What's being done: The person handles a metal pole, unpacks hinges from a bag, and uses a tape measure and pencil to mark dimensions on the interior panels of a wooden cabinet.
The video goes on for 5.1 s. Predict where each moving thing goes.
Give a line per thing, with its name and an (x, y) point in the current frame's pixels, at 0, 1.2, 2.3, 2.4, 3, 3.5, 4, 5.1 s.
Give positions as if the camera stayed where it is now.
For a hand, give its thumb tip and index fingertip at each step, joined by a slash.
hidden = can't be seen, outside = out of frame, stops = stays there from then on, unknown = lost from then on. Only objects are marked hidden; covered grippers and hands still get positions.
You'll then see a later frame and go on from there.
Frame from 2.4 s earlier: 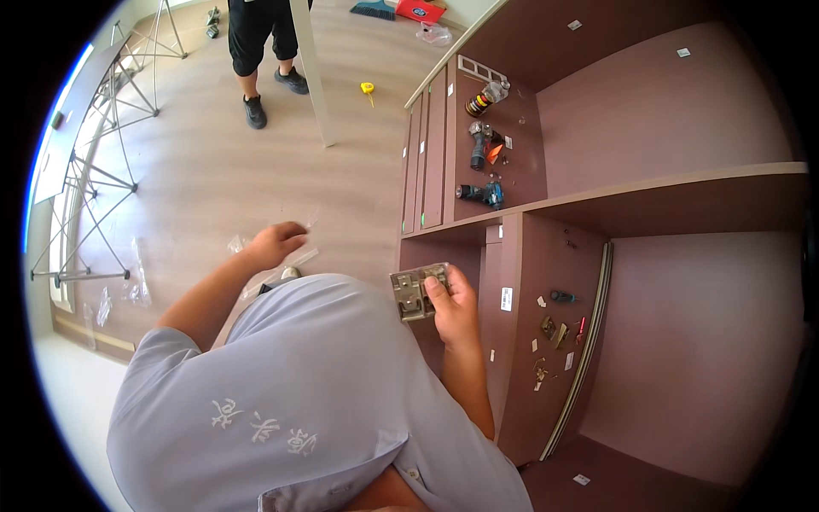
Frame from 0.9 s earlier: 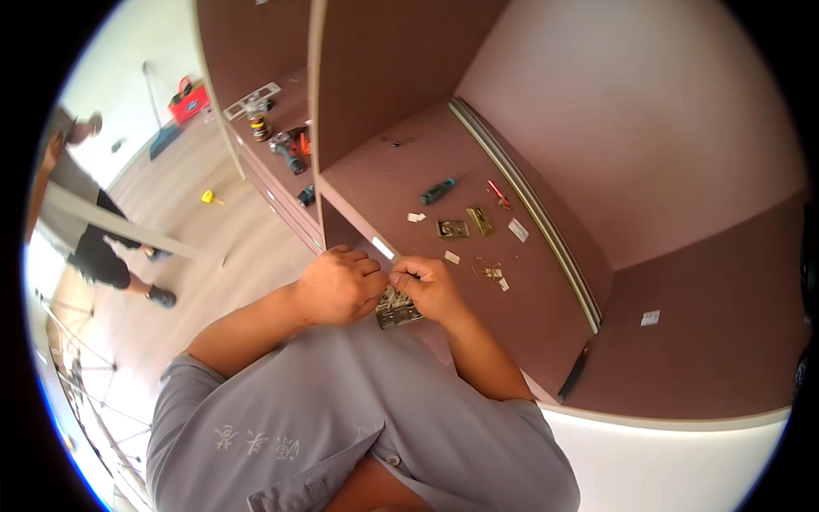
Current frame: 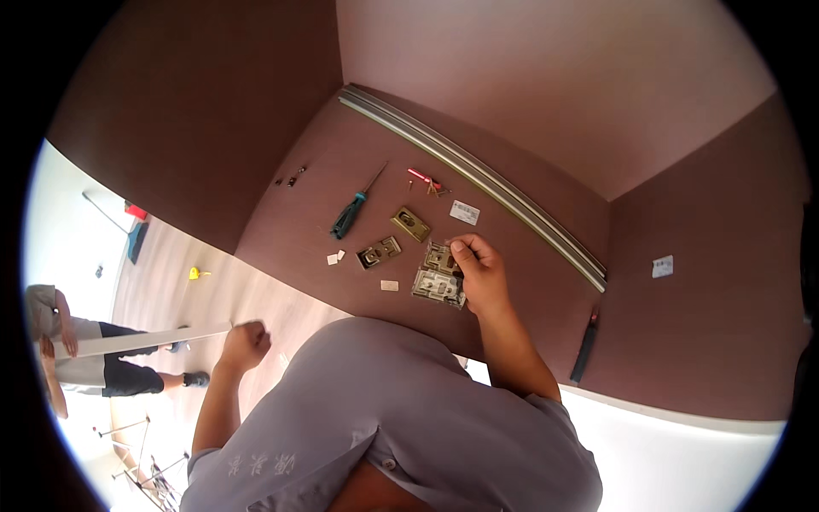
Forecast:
clear plastic hinge bag: (440, 274) (378, 286) (367, 277) (388, 264) (377, 278) (294, 338) hidden hidden
brass hinge: hidden hidden (331, 278) (311, 254) (307, 230) stops
brass hinge: hidden hidden (328, 252) (307, 231) (301, 211) stops
left hand: (266, 341)/(260, 343) (371, 288)/(372, 292) (305, 243)/(317, 250) (285, 230)/(299, 235) (299, 269)/(299, 249) (302, 347)/(300, 341) (266, 456)/(268, 460) (293, 340)/(294, 333)
right hand: (453, 244)/(447, 247) (386, 249)/(379, 254) (387, 274)/(396, 288) (409, 259)/(411, 278) (388, 288)/(387, 284) (344, 340)/(334, 326) (293, 398)/(289, 386) (478, 299)/(482, 290)

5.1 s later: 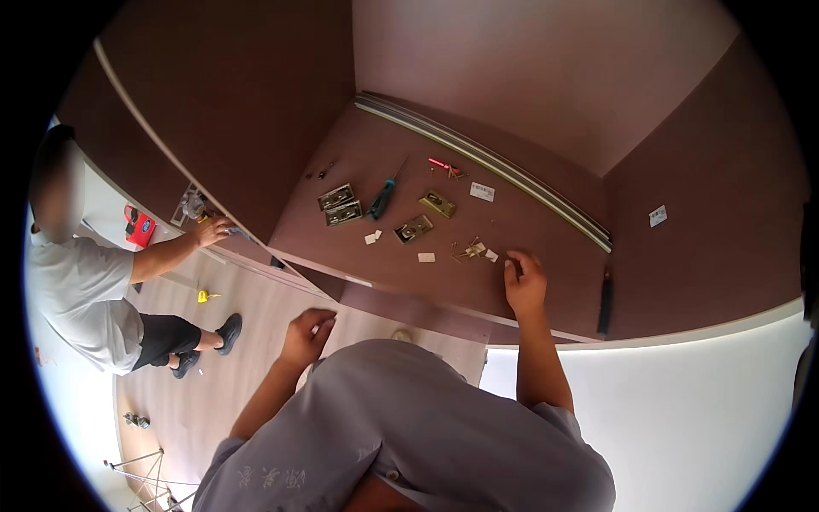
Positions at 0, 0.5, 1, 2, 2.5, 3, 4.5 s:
brass hinge: (413, 229) (419, 226) (401, 226) (410, 251) (404, 262) (405, 262) (421, 229)
slotted brass hinge cover: hidden hidden (400, 231) (415, 255) (411, 268) (409, 266) (531, 260)
left hand: (331, 324)/(331, 317) (414, 243)/(417, 218) (388, 223)/(404, 219) (407, 265)/(405, 234) (399, 275)/(400, 245) (407, 287)/(403, 243) (418, 230)/(426, 204)
right hand: (507, 264)/(509, 256) (511, 264)/(514, 257) (445, 233)/(448, 210) (417, 274)/(421, 239) (414, 287)/(421, 255) (420, 265)/(415, 266) (540, 254)/(543, 252)

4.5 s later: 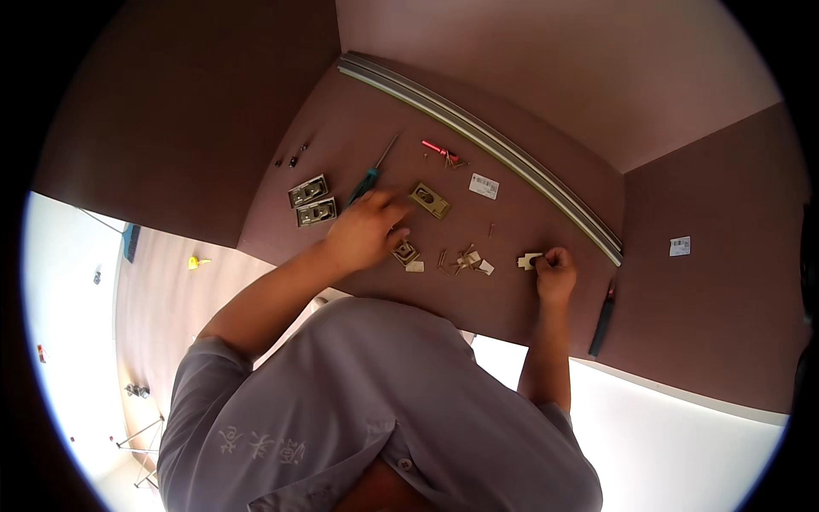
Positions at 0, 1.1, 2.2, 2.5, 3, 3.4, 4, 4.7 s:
brass hinge: (429, 200) (357, 256) (400, 306) (400, 310) (494, 261) (523, 283) stops
brass hinge: (316, 211) (316, 211) (316, 211) (316, 211) (316, 211) (316, 212) (317, 213) (355, 254)
slotted brass hinge cover: (429, 200) (357, 259) (394, 305) (394, 309) (384, 254) (433, 201) stops
left hand: (400, 236)/(410, 206) (347, 277)/(342, 266) (379, 307)/(386, 286) (378, 309)/(387, 287) (373, 256)/(373, 245) (380, 193)/(374, 167) (313, 236)/(309, 213) (339, 251)/(358, 232)
right hand: (540, 258)/(544, 255) (545, 254)/(540, 247) (402, 329)/(403, 290) (403, 332)/(404, 296) (488, 276)/(502, 251) (517, 298)/(532, 275) (516, 258)/(526, 237) (401, 265)/(409, 229)

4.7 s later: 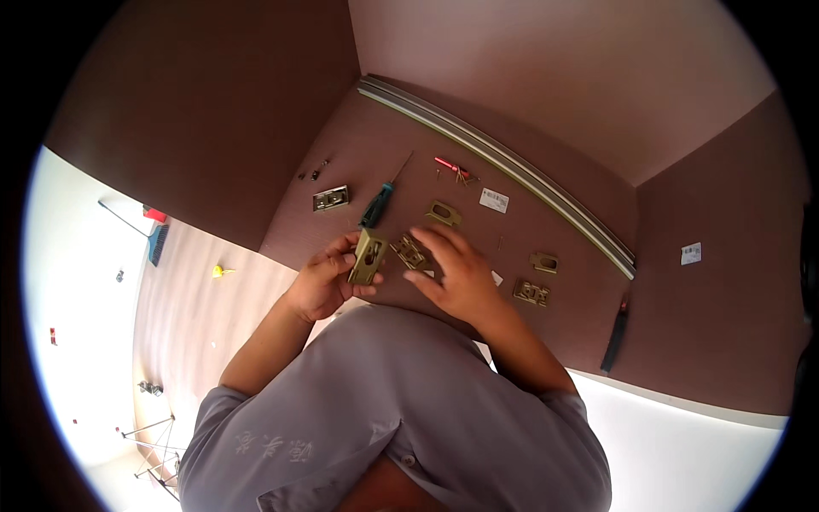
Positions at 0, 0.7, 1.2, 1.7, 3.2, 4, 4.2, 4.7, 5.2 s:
brass hinge: (367, 259) (410, 293) (420, 299) (400, 300) (334, 241) stops
brass hinge: (330, 198) (330, 198) (330, 198) (330, 198) (336, 191) (401, 298) (412, 311) (404, 311) (406, 324)
slotted brass hinge cover: (367, 256) (411, 292) (423, 298) (402, 300) (553, 211) stops
slotted brass hinge cover: hidden hidden hidden hidden (337, 189) (404, 296) (414, 309) (404, 310) (408, 322)
left hand: (353, 255)/(373, 239) (406, 290)/(406, 306) (415, 289)/(420, 302) (405, 280)/(412, 307) (341, 186)/(351, 183) (402, 303)/(402, 316) (409, 310)/(408, 317) (399, 306)/(406, 307) (403, 321)/(409, 311)
right hand: (410, 270)/(418, 236) (418, 305)/(422, 280) (429, 312)/(435, 284) (421, 300)/(420, 274) (497, 253)/(505, 232) (415, 308)/(411, 285) (419, 319)/(422, 301) (411, 321)/(418, 303) (411, 332)/(425, 318)

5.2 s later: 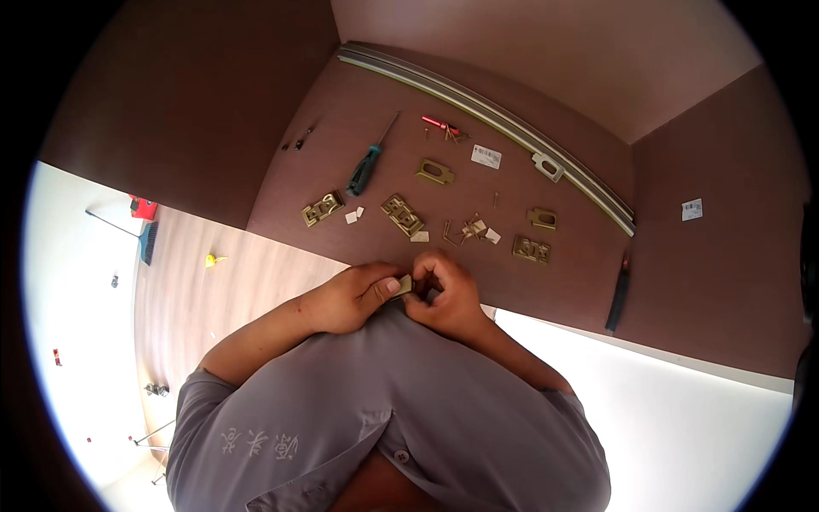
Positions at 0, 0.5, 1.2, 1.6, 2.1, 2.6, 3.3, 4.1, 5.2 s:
brass hinge: (401, 287) (361, 311) (293, 332) (270, 307) (252, 306) (245, 300) (264, 292) (372, 297) (425, 291)
slotted brass hinge cover: (403, 285) (363, 310) (297, 333) (279, 308) (260, 308) (252, 303) (271, 294) (379, 301) (431, 293)
left hand: (397, 283)/(403, 274) (356, 307)/(367, 300) (287, 323)/(302, 326) (288, 282)/(299, 310) (236, 292)/(254, 302) (231, 286)/(255, 294) (251, 273)/(271, 288) (357, 280)/(362, 296) (408, 272)/(402, 298)
right hand: (407, 296)/(420, 279) (370, 319)/(386, 308) (302, 343)/(315, 336) (292, 327)/(295, 295) (263, 327)/(266, 287) (247, 316)/(255, 284) (261, 303)/(277, 275) (367, 314)/(378, 274) (416, 312)/(428, 268)

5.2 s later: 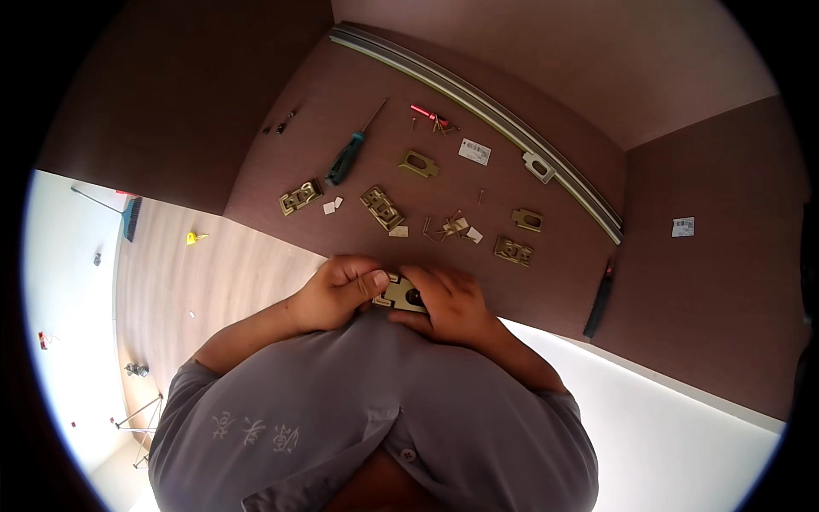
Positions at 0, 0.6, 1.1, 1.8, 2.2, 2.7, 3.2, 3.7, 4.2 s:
brass hinge: (513, 251) (513, 251) (510, 251) (414, 253) (365, 227) stops
brass hinge: (401, 293) (339, 248) (277, 184) (270, 171) stops
slotted brass hinge cover: (407, 296) (563, 252) stops
pair of small white pads: (333, 205) (333, 205) (333, 205) (333, 205) (333, 205) (369, 202) (404, 201) (438, 200) (444, 192)
small beige pad: (398, 232) (398, 232) (398, 232) (398, 232) (398, 232) (397, 236) (475, 236) (482, 220) (480, 216)
left hand: (383, 273)/(377, 298) (321, 240)/(319, 257) (260, 186)/(264, 200) (333, 236)/(333, 211) (329, 247)/(335, 219) (321, 234)/(333, 223) (333, 231)/(339, 223) (436, 212)/(444, 194) (424, 237)/(439, 212)
right hand: (391, 313)/(406, 269) (546, 254)/(572, 243) (514, 267)/(526, 246) (421, 258)/(424, 232) (411, 254)/(407, 233) (403, 241)/(408, 235) (483, 245)/(491, 231) (478, 229)/(488, 217) (480, 226)/(490, 211)

